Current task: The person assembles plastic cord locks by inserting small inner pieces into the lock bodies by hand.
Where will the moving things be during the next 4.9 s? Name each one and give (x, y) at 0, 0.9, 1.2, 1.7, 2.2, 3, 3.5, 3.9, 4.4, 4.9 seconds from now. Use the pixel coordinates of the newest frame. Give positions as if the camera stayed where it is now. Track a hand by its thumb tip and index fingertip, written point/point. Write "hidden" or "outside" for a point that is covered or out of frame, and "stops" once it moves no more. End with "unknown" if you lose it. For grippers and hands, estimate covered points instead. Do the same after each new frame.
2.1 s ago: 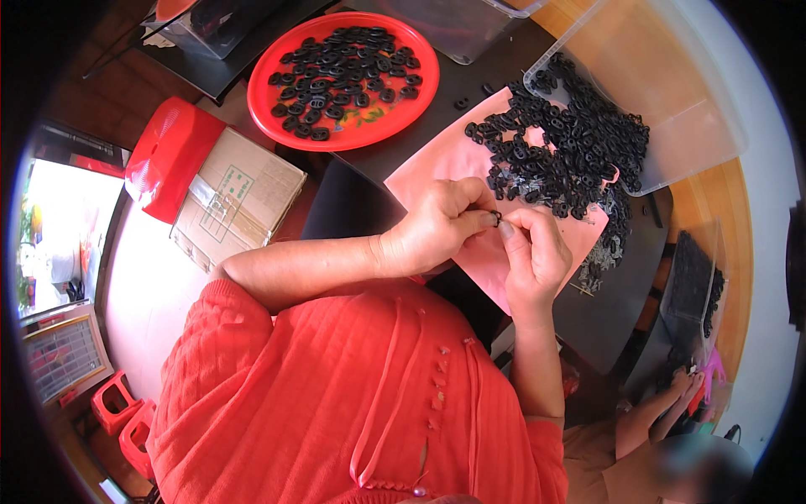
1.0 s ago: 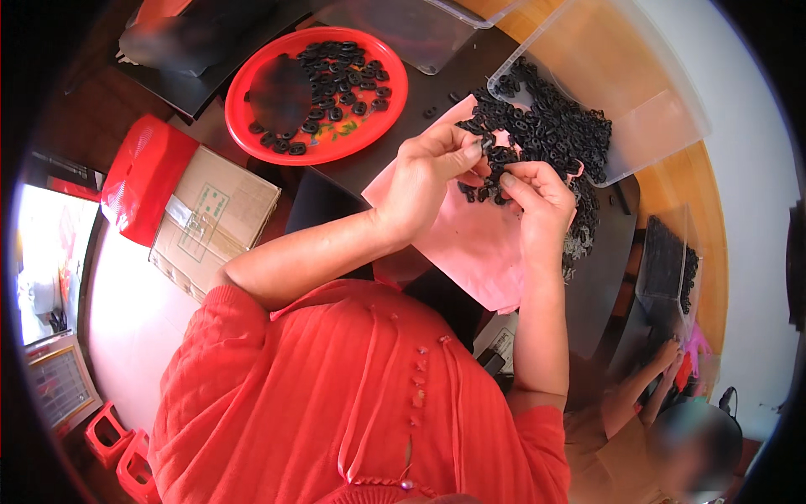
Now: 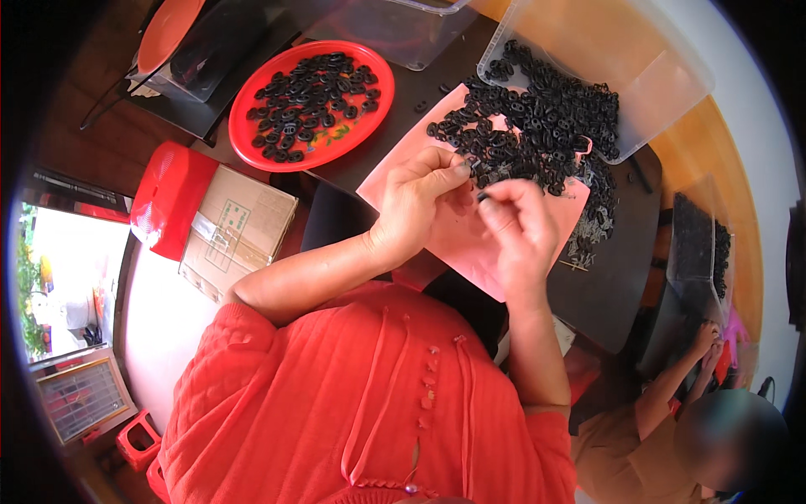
small black cord lock insert: (470, 161) (479, 190) (481, 188) (480, 189) (479, 190) (480, 191) hidden hidden hidden hidden
black oval cord lock body: (482, 197) (491, 185) (494, 184) (494, 186) (491, 188) (487, 191) (479, 196) (482, 200) (478, 210) (480, 214)
left hand: (459, 165)/(464, 171) (468, 192)/(467, 197) (469, 192)/(468, 197) (471, 194)/(469, 197) (470, 196)/(469, 197) (472, 194)/(471, 188) (475, 207)/(471, 188) (481, 226)/(488, 186) (484, 234)/(489, 199) (484, 239)/(485, 205)
right hand: (484, 203)/(487, 196) (502, 188)/(497, 176) (504, 187)/(498, 176) (502, 190)/(499, 177) (502, 188)/(496, 178) (497, 194)/(494, 182) (491, 196)/(489, 186) (494, 198)/(494, 182) (493, 207)/(502, 180) (496, 210)/(504, 182)

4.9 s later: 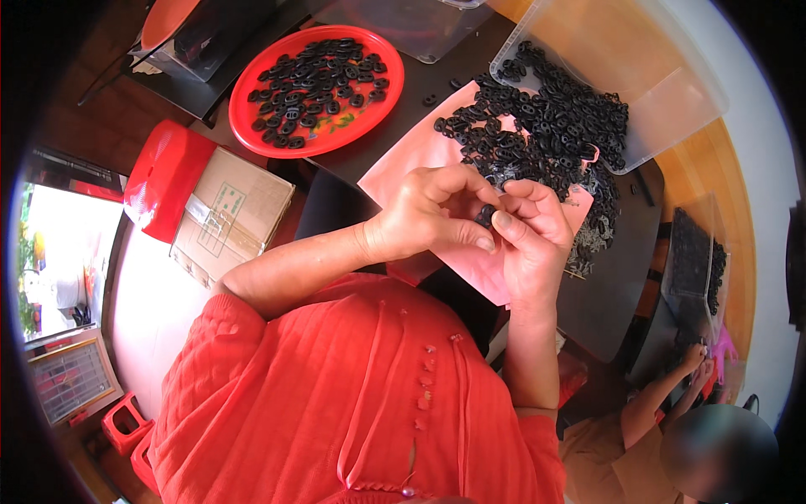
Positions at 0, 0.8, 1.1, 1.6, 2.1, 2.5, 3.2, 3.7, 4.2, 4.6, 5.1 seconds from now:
black oval cord lock body: (486, 215) (489, 224) (484, 219) (486, 225) (490, 232) (482, 234) (482, 232) (484, 239) (489, 228) (467, 210) hidden
left hand: (487, 242)/(491, 207) (483, 244)/(498, 216) (482, 245)/(495, 215) (487, 256)/(500, 220) (487, 261)/(496, 232) (483, 258)/(489, 234) (482, 254)/(488, 227) (486, 261)/(486, 234) (484, 245)/(497, 220) (454, 214)/(460, 196) (455, 175)/(468, 170)
right hand: (502, 213)/(512, 185) (502, 222)/(515, 194) (499, 218)/(499, 210) (503, 221)/(494, 226) (503, 229)/(494, 237) (499, 232)/(489, 240) (499, 227)/(488, 236) (503, 234)/(493, 242) (507, 227)/(495, 234) (505, 229)/(496, 235) (560, 232)/(564, 234)

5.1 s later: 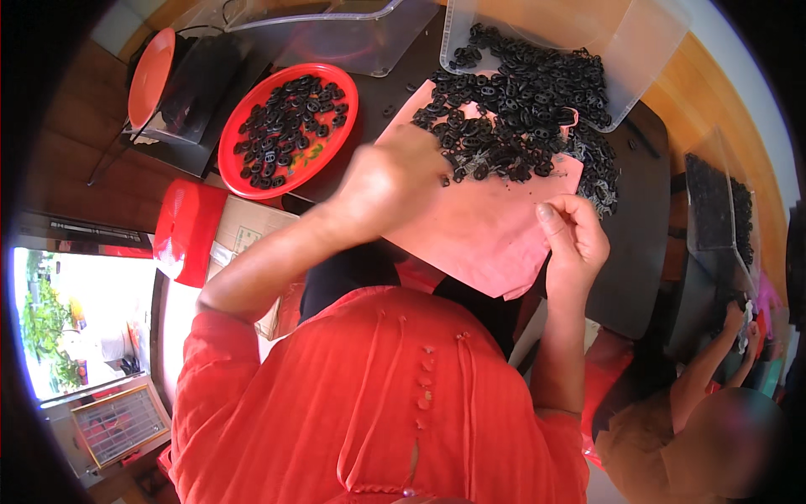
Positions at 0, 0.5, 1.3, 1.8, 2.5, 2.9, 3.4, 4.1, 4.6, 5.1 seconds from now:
small black cord lock insert: hidden hidden hidden hidden hidden hidden hidden (447, 180) (448, 196) (446, 198)
tiny metal spring: hidden hidden hidden hidden hidden (524, 232) (492, 218) (463, 186) (452, 192) (450, 193)
left hand: (419, 176)/(428, 168) (482, 199)/(480, 191) (509, 212)/(522, 205) (493, 211)/(509, 204) (492, 213)/(499, 207) (512, 235)/(511, 235) (436, 202)/(430, 193) (437, 178)/(442, 182) (436, 196)/(443, 199) (437, 195)/(444, 200)
right hand: (543, 207)/(549, 208) (540, 212)/(544, 212) (601, 220)/(606, 211) (588, 230)/(593, 221) (567, 228)/(572, 219) (525, 236)/(531, 225) (489, 226)/(497, 220) (469, 191)/(473, 186) (460, 191)/(458, 189) (456, 193)/(455, 191)

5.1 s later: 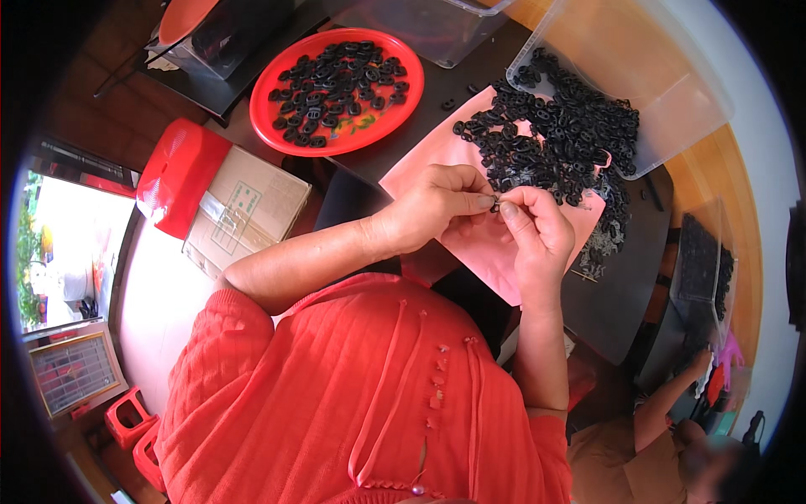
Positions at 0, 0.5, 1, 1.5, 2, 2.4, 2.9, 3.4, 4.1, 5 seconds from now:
small black cord lock insert: (495, 205) (494, 205) (489, 210) (505, 210) (505, 218) (501, 214) (496, 213) (477, 197) (473, 196) (465, 184)
tiny metal spring: (501, 202) (502, 202) (494, 206) (512, 210) (513, 219) (506, 216) hidden hidden hidden hidden
left hand: (489, 200)/(491, 206) (487, 200)/(488, 206) (486, 208)/(486, 210) (489, 195)/(493, 202) (496, 210)/(497, 223) (494, 208)/(494, 217) (490, 215)/(490, 216) (474, 199)/(475, 202) (469, 199)/(471, 204) (460, 186)/(460, 190)
right hand: (507, 204)/(506, 201) (507, 202)/(510, 203) (500, 206)/(504, 208) (516, 213)/(519, 211) (519, 219)/(522, 217) (513, 217)/(517, 218) (501, 221)/(504, 220) (520, 165)/(522, 154) (498, 133)/(499, 130) (551, 235)/(552, 227)

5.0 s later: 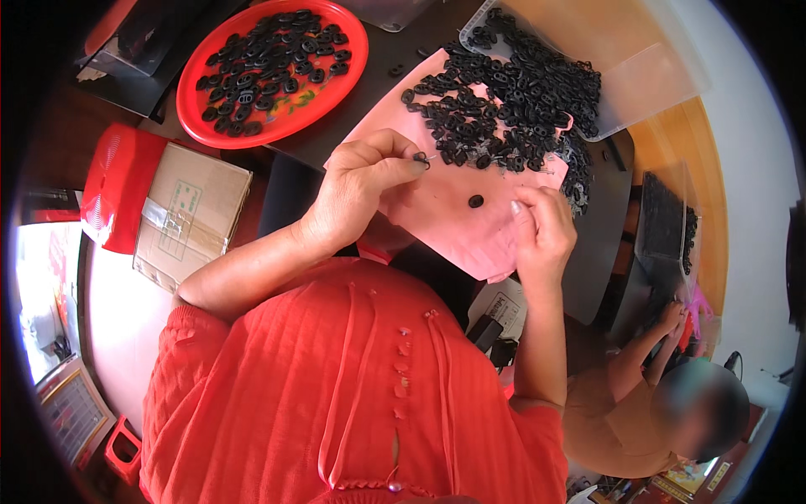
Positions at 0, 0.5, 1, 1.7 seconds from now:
small black cord lock insert: (421, 159) (429, 165) (446, 164) (449, 168)
black oval cord lock body: (475, 202) (478, 211) (464, 157) (455, 162)
left hand: (415, 161)/(416, 165) (425, 167)/(425, 173) (441, 165)/(438, 172) (446, 176)/(439, 168)
right hand: (516, 204)/(517, 197) (485, 210)/(485, 204) (474, 158)/(471, 146) (468, 164)/(467, 150)

